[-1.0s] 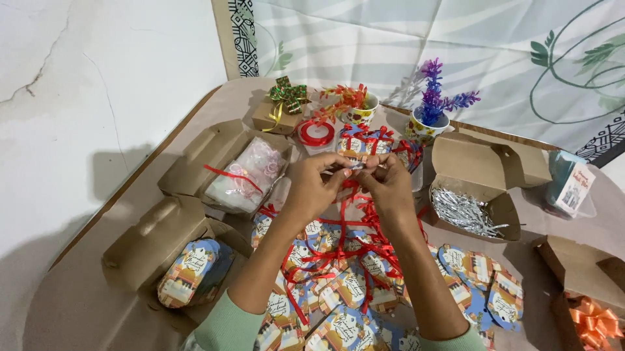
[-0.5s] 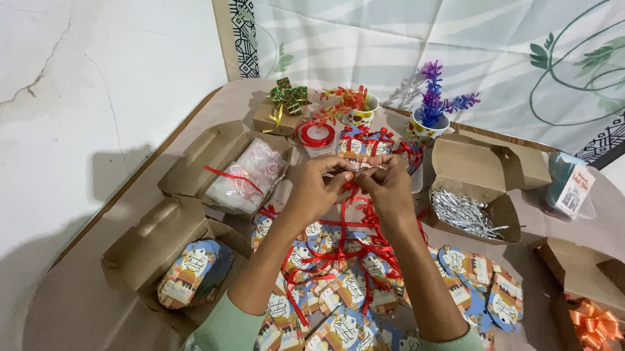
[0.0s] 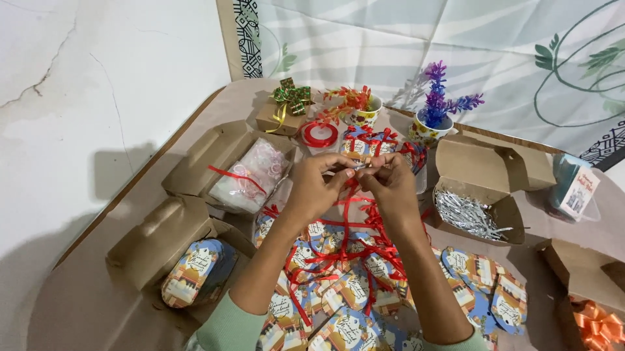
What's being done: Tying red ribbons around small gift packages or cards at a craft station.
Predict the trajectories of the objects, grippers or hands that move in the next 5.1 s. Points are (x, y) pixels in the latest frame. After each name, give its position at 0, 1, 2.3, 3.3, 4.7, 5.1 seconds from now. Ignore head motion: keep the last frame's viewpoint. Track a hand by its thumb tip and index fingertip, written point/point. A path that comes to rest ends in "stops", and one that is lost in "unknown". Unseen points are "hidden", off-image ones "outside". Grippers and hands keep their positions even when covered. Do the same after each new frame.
patterned gift card with red ribbon: (355, 176) (347, 179) (344, 196) (353, 191) (355, 198) (355, 197)
left hand: (348, 169)/(354, 164) (347, 178)/(350, 162) (337, 165)/(343, 153) (349, 176)/(345, 147) (350, 182)/(353, 150) (350, 183)/(358, 153)
right hand: (358, 173)/(369, 163) (347, 185)/(348, 172) (350, 182)/(354, 172) (346, 172)/(347, 173) (353, 180)/(350, 167) (354, 180)/(351, 173)

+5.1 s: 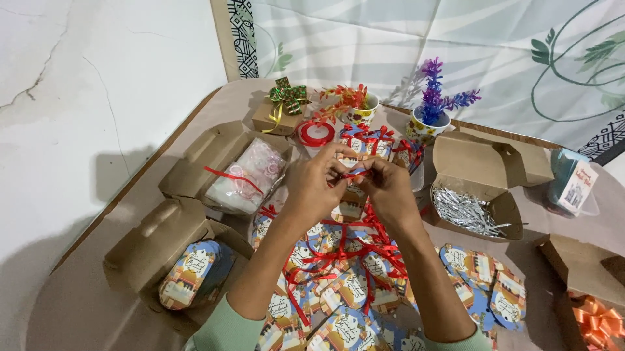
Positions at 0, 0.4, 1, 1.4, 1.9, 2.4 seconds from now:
left hand: (346, 181)/(354, 151) (346, 181)/(353, 152) (342, 177)/(343, 148) (343, 175)/(342, 148) (344, 174)/(342, 144) (342, 168)/(343, 149)
right hand: (350, 178)/(347, 172) (349, 177)/(346, 170) (349, 174)/(348, 166) (348, 172)/(342, 172) (341, 169)/(338, 164) (336, 172)/(336, 170)

